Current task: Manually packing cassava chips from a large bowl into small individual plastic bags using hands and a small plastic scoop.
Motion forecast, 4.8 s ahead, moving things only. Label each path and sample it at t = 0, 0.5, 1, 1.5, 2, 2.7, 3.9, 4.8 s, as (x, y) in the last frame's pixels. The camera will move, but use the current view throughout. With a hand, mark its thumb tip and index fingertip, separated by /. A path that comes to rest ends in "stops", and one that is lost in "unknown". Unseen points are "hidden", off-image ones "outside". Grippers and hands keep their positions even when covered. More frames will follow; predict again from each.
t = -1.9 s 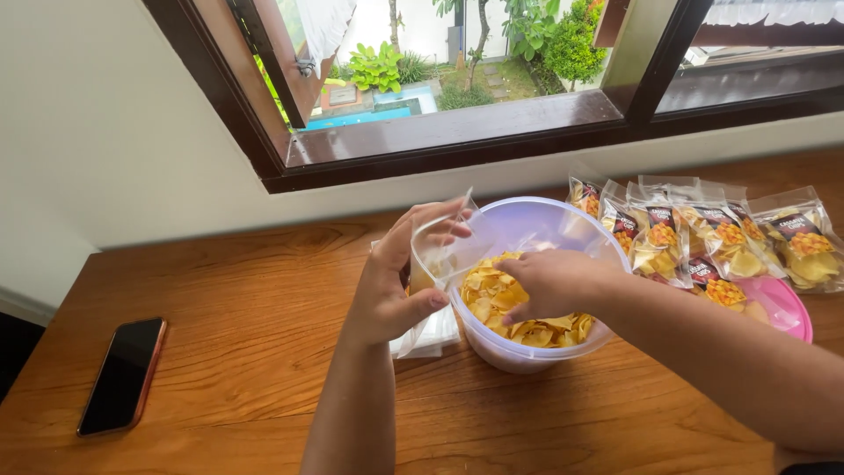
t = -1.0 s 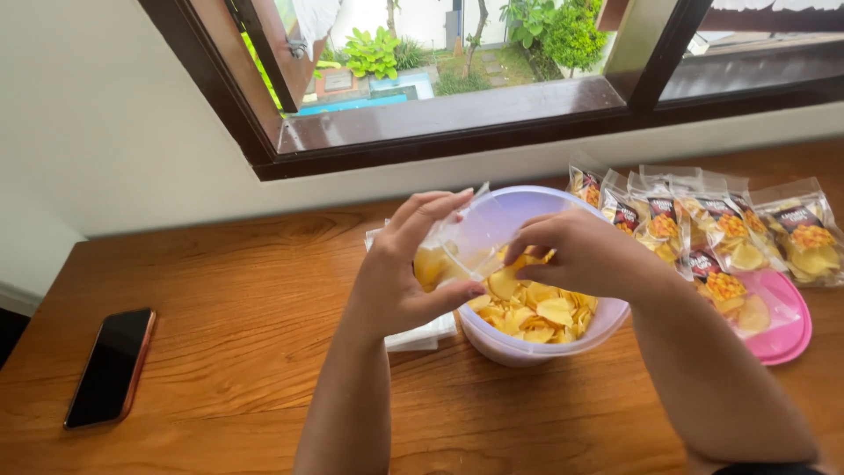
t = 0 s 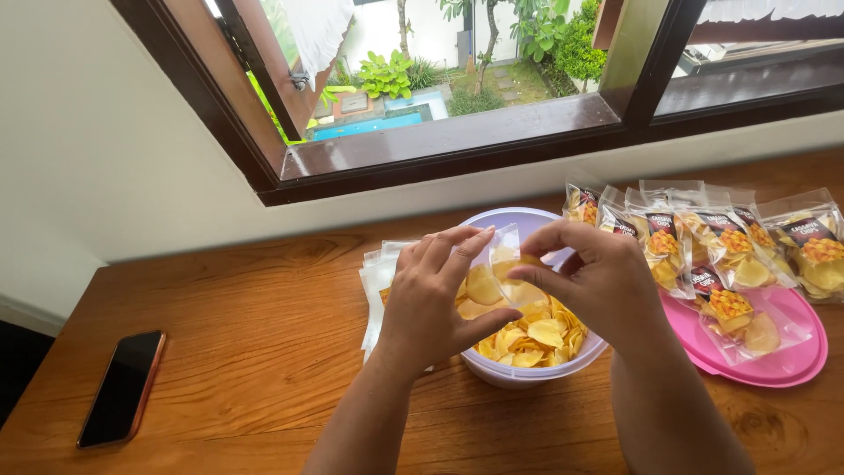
clear cassava chips zip bag: (485, 282) (481, 286) (479, 294) (375, 281) (370, 281) (382, 281) (480, 285) (486, 293)
pinch of yellow cassava chips: hidden hidden hidden hidden hidden (510, 328) (493, 278) hidden
left hand: (519, 314)/(490, 232) (519, 316)/(496, 233) (510, 338)/(501, 242) (323, 249)/(365, 199) (330, 281)/(372, 190) (384, 286)/(390, 195) (517, 326)/(483, 223) (511, 345)/(492, 241)
right hand: (511, 274)/(532, 257) (522, 270)/(492, 280) (510, 335)/(489, 296) (501, 295)/(509, 299) (524, 361)/(497, 310) (514, 352)/(499, 329) (506, 279)/(491, 258) (535, 325)/(483, 292)

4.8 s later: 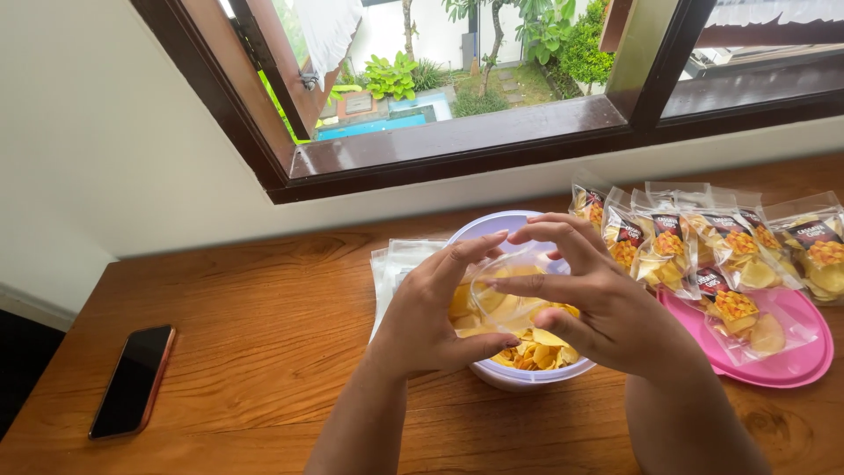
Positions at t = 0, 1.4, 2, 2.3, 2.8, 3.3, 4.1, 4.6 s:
clear cassava chips zip bag: (494, 290) (413, 314) (361, 300) (386, 297) (462, 298) (477, 290) (507, 299) (422, 275)
pinch of yellow cassava chips: hidden hidden hidden hidden (539, 257) (496, 269) hidden hidden
left hand: (519, 341)/(502, 240) (360, 309)/(425, 210) (387, 366)/(368, 230) (415, 359)/(400, 231) (499, 349)/(489, 241) (508, 339)/(494, 237) (531, 346)/(533, 240) (393, 321)/(401, 199)
right hand: (543, 321)/(491, 289) (488, 326)/(488, 312) (543, 349)/(518, 339) (543, 336)/(527, 337) (555, 254)/(557, 246) (515, 277)/(516, 271) (588, 354)/(512, 291) (531, 288)/(522, 242)

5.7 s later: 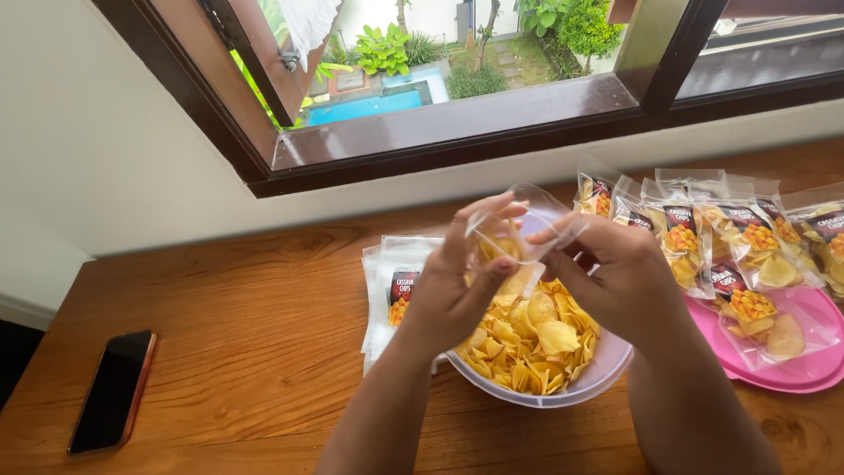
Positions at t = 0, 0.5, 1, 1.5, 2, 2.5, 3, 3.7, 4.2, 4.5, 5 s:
clear cassava chips zip bag: (512, 245) (523, 262) (521, 261) (521, 275) (523, 273) (524, 266) (730, 130) (679, 218) (705, 233) stops
clear cassava chips zip bag: (402, 298) (402, 298) (402, 298) (402, 298) (402, 298) (402, 298) (402, 298) (418, 303) (463, 228) (500, 271) (506, 240)
left hand: (510, 258)/(509, 198) (502, 250)/(506, 248) (493, 247)/(513, 239) (512, 258)/(513, 258) (506, 259)/(505, 257) (462, 237)/(480, 223) (413, 234)/(387, 206) (447, 266)/(390, 213) (481, 281)/(441, 203) (531, 322)/(539, 259) (515, 301)/(478, 310)
right hand: (545, 254)/(535, 249) (545, 255)/(545, 240) (531, 256)/(532, 239) (523, 268)/(531, 256) (536, 258)/(575, 268) (510, 314)/(518, 282) (684, 165)/(721, 136) (648, 231)/(661, 191) (677, 204)/(634, 192) (546, 262)/(527, 249) (507, 319)/(502, 310)

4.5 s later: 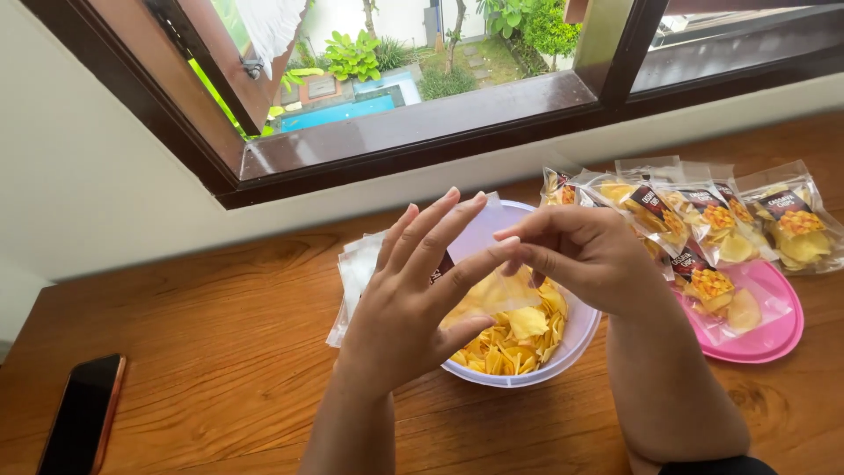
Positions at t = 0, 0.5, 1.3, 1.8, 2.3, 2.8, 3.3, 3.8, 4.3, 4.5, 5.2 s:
clear cassava chips zip bag: (462, 257) (476, 222) (435, 234) (409, 241) (421, 251) (418, 253) hidden hidden (405, 240) (400, 235) (411, 241)
left hand: (506, 312)/(509, 248) (487, 291)/(452, 303) (482, 296)/(461, 300) (492, 302)/(458, 309) (495, 306)/(469, 304) (497, 307)/(442, 313) (492, 289)/(453, 304) (498, 291)/(445, 302) (492, 293)/(443, 303) (494, 298)/(444, 307) (500, 302)/(454, 312)
right hand: (516, 252)/(498, 240) (481, 310)/(475, 301) (483, 314)/(481, 275) (485, 316)/(476, 292) (495, 310)/(476, 256) (493, 312)/(472, 265) (493, 295)/(472, 245) (489, 300)/(468, 256) (488, 304)/(470, 259) (491, 307)/(474, 262) (501, 305)/(476, 265)

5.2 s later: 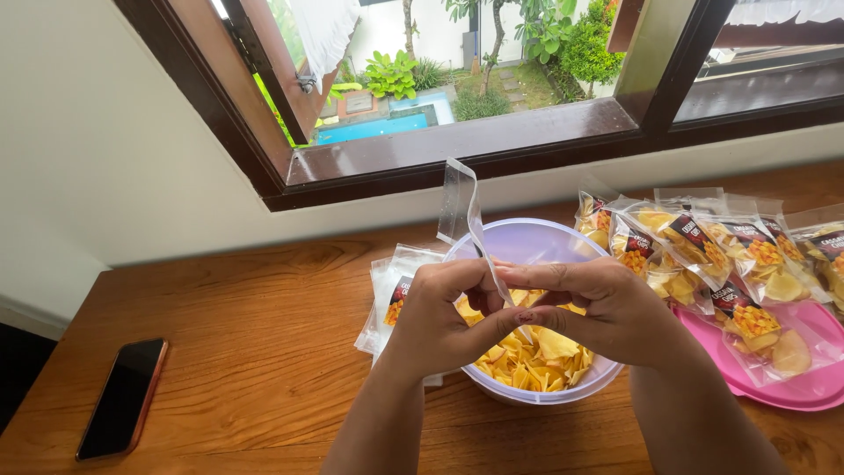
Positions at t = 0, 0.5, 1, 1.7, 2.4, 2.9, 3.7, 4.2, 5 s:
clear cassava chips zip bag: (473, 231) (468, 231) (457, 226) (461, 247) (482, 262) (492, 282) (484, 287) (420, 263) (421, 271)
left hand: (532, 312)/(485, 318) (518, 296)/(493, 310) (515, 288)/(505, 299) (504, 284)/(491, 313) (562, 328)/(544, 253) (462, 267)/(479, 225) (545, 327)/(531, 233) (458, 281)/(445, 214) (458, 304)/(428, 213)
right hand: (530, 318)/(509, 276) (529, 303)/(509, 255) (512, 286)/(517, 293) (543, 257)/(532, 275) (538, 311)/(558, 286) (558, 299)/(538, 278) (522, 307)/(506, 286) (511, 342)/(499, 306) (561, 357)/(526, 333)

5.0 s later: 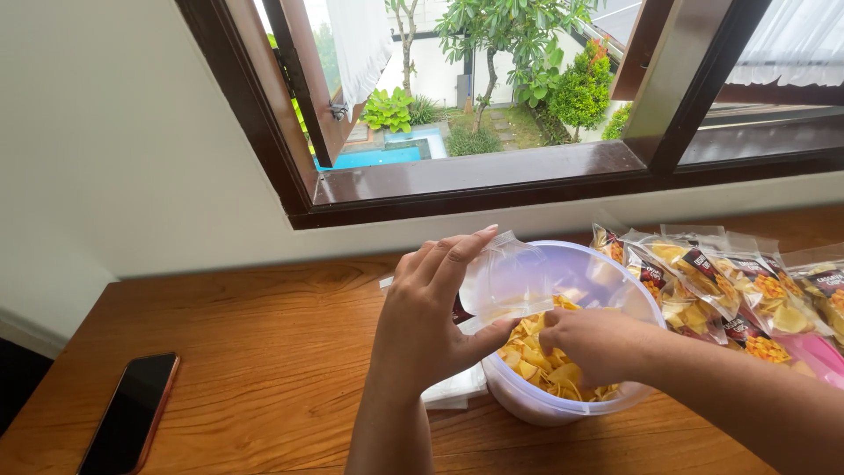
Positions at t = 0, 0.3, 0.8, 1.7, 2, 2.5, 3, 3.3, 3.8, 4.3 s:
clear cassava chips zip bag: (481, 288) (488, 291) (492, 297) (495, 290) (507, 289) (517, 293) stops
pinch of yellow cassava chips: hidden hidden hidden (589, 272) (607, 270) (592, 275) (592, 280) (586, 278) (563, 281) (546, 293)
left hand: (515, 321)/(493, 233) (524, 324)/(503, 235) (531, 333)/(511, 240) (529, 320)/(512, 235) (539, 322)/(529, 238) (550, 320)/(549, 246) (549, 324)/(550, 246) (549, 322)/(551, 244) (558, 316)/(553, 242) (559, 318)/(559, 248)
right hand: (588, 383)/(550, 359) (596, 377)/(553, 351) (575, 374)/(539, 349) (586, 297)/(586, 273) (610, 296)/(614, 265) (588, 295)/(588, 271) (591, 293)/(586, 274) (594, 293)/(588, 283) (582, 298)/(575, 260) (577, 302)/(572, 291)

